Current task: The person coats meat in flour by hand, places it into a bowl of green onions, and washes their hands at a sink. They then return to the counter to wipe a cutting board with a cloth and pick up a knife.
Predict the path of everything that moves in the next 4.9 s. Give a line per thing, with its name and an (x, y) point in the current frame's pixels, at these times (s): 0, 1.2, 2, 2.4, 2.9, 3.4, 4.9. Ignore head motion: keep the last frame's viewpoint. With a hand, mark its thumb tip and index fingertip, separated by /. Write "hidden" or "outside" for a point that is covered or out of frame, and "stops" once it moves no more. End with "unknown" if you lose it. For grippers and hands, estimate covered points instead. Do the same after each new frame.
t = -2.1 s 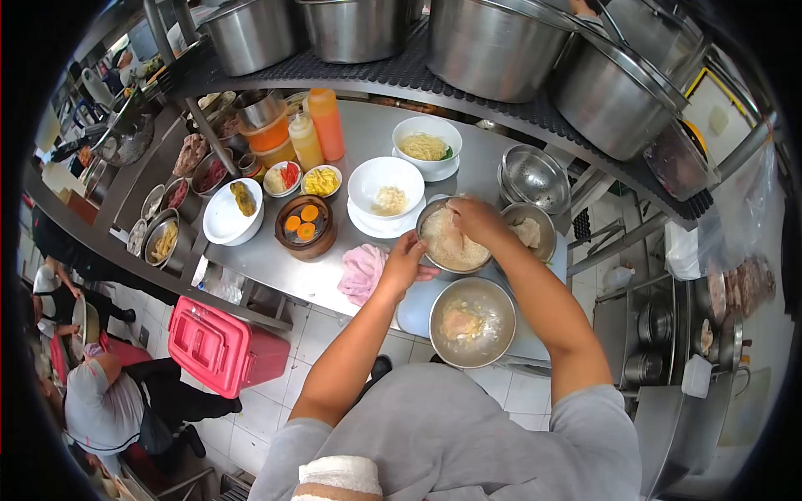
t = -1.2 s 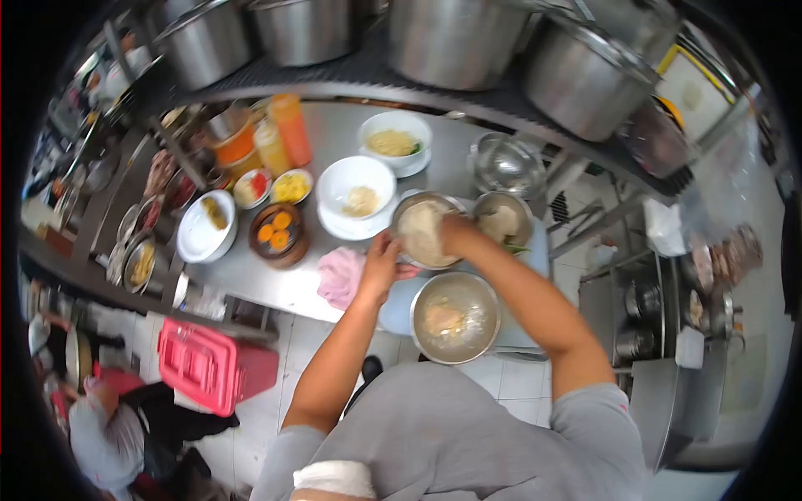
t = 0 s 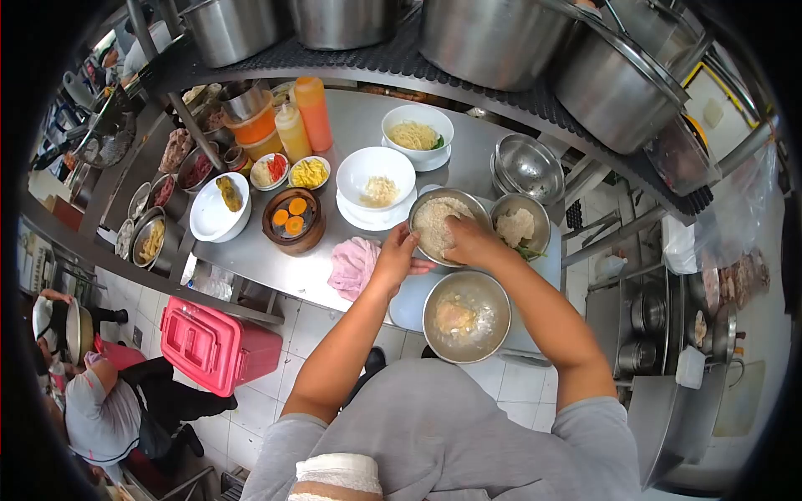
flat slice of meat: (445, 233) (450, 239) (456, 234) (452, 230) (451, 234) (450, 238) (503, 203)
right hand: (450, 249)/(451, 229) (441, 228)/(446, 231) (458, 222)/(457, 208) (464, 234)/(465, 215) (447, 203)/(451, 213) (440, 231)/(446, 237) (517, 196)/(518, 187)

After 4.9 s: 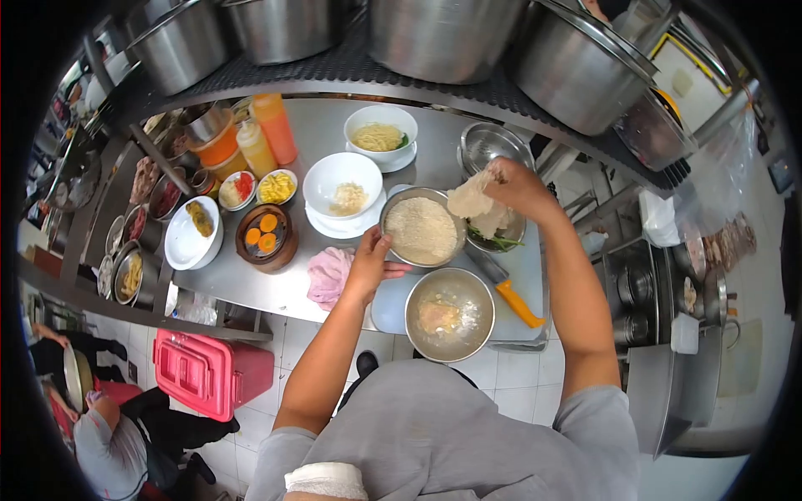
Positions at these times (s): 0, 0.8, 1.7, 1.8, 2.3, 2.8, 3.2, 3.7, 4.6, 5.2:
flat slice of meat: (471, 198) (496, 218) stops
flat slice of meat: (437, 316) (437, 316) (433, 314) (433, 315) (436, 250) (422, 231) (425, 233) stops
right hand: (485, 189)/(486, 179) (454, 303)/(453, 288) (441, 321)/(443, 305) (445, 316)/(444, 302) (455, 248)/(442, 236) (432, 225)/(426, 205) (437, 238)/(438, 221) (440, 245)/(442, 231) (415, 229)/(421, 233) (417, 202)/(423, 210)

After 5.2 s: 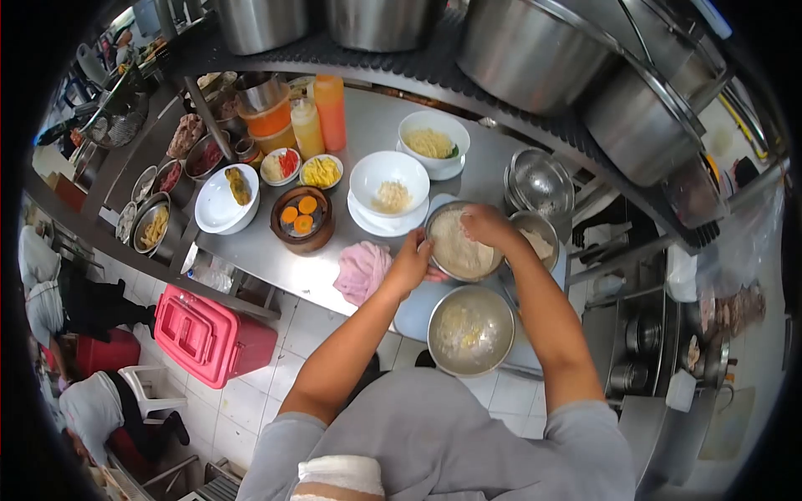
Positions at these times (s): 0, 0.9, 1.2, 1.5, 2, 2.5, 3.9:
flat slice of meat: (467, 249) (468, 253) (468, 247) (463, 248) (460, 250) (477, 251) (562, 225)
right hand: (462, 215)/(465, 223) (478, 253)/(481, 232) (478, 231)/(476, 218) (459, 233)/(463, 237) (454, 246)/(457, 250) (475, 228)/(474, 234) (546, 219)/(546, 217)

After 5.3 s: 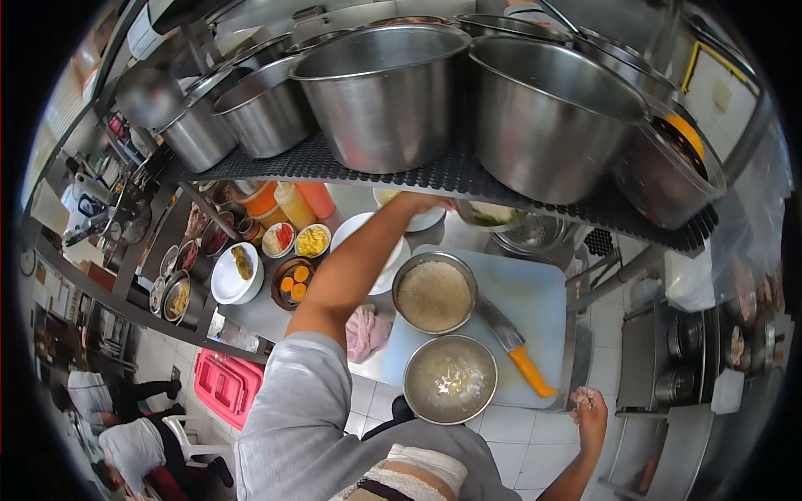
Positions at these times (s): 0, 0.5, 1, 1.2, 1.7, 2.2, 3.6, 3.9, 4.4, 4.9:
steel bowl of breading flour: (435, 292) (435, 292) (435, 292) (435, 292) (427, 296) (166, 268) hidden hidden hidden hidden
steel mixing bowl with batter residue: (450, 380) (450, 380) (450, 380) (451, 380) (475, 382) (489, 357) (587, 461) (619, 491) (688, 467) (717, 459)
small steel bowl with green onions: (490, 213) (417, 194) (368, 183) (353, 181) (353, 181) (353, 181) (353, 181) hidden hidden hidden
flat slice of meat: (493, 210) hidden hidden hidden (258, 205) (258, 205) hidden hidden hidden hidden
left hand: (457, 197)/(463, 189) (338, 190)/(331, 189) (362, 204)/(360, 194) (373, 281)/(374, 259) (399, 332)/(395, 313) (162, 310)/(151, 298) (349, 370)/(327, 314) (623, 473)/(632, 471) (679, 420)/(680, 419) (725, 403)/(726, 402)
right hand: (582, 399)/(580, 392) (550, 418)/(550, 416) (505, 401)/(509, 398) (490, 394)/(496, 393) (506, 403)/(509, 398) (525, 383)/(525, 382) (599, 493)/(600, 493) outside (687, 490)/(685, 490) (716, 471)/(713, 475)

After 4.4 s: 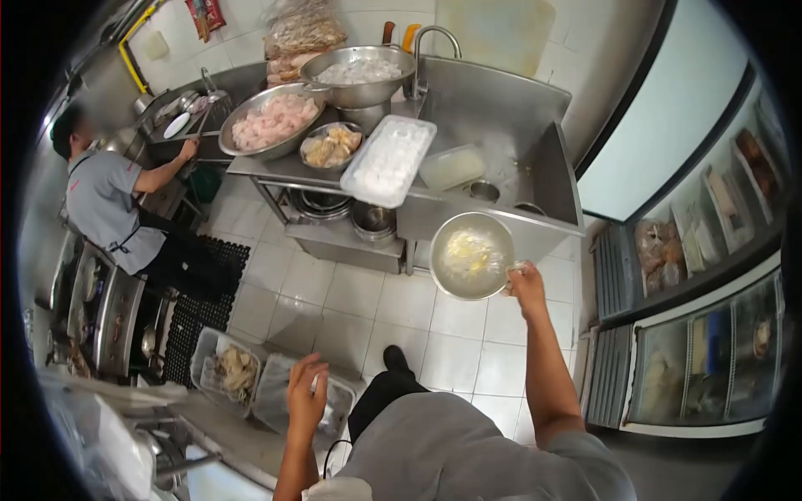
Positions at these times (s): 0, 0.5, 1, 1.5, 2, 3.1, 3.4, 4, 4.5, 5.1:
steel mixing bowl with batter residue: (472, 256) (501, 158) (450, 200) stops
left hand: (325, 375)/(326, 369) (366, 213)/(368, 207) (400, 169)/(399, 165) (459, 108)/(457, 102) (464, 86)/(452, 80) (450, 91)/(445, 97) (440, 86)/(449, 91) (442, 78)/(448, 86) (456, 81)/(446, 82) (452, 81)/(459, 87)
right hand: (510, 270)/(510, 270) (519, 164)/(524, 168) (446, 112)/(446, 105) (445, 101)/(441, 100) (444, 83)/(442, 90) (447, 95)/(453, 77) (458, 77)/(454, 78) (479, 71)/(454, 74) (480, 77)/(452, 79) (473, 79)/(462, 82)

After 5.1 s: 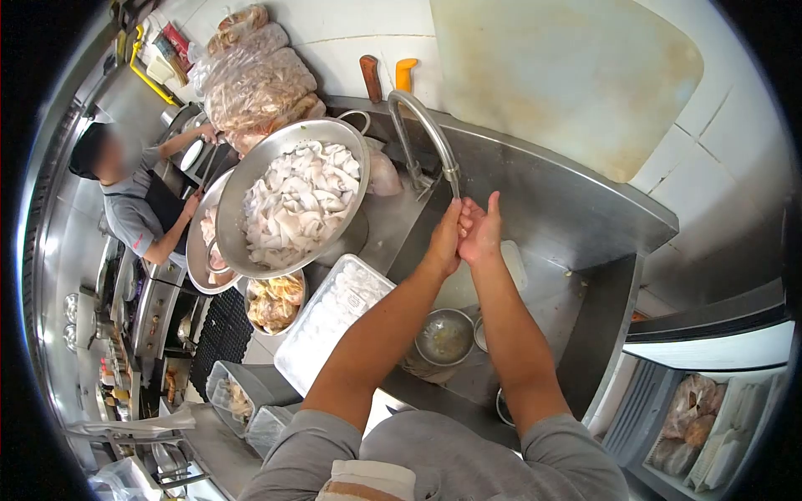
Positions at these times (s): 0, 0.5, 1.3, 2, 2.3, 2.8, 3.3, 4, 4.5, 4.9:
left hand: (454, 200)/(466, 212) (479, 205)/(474, 189) (469, 204)/(461, 198) (435, 237)/(445, 232) (397, 347)/(411, 340) (358, 491)/(357, 489) outside outside outside outside
right hand: (501, 193)/(472, 205) (482, 176)/(470, 185) (444, 197)/(453, 178) (439, 199)/(429, 207) (441, 158)/(421, 170) (337, 309)/(345, 284) (284, 449)/(284, 440) outside outside outside

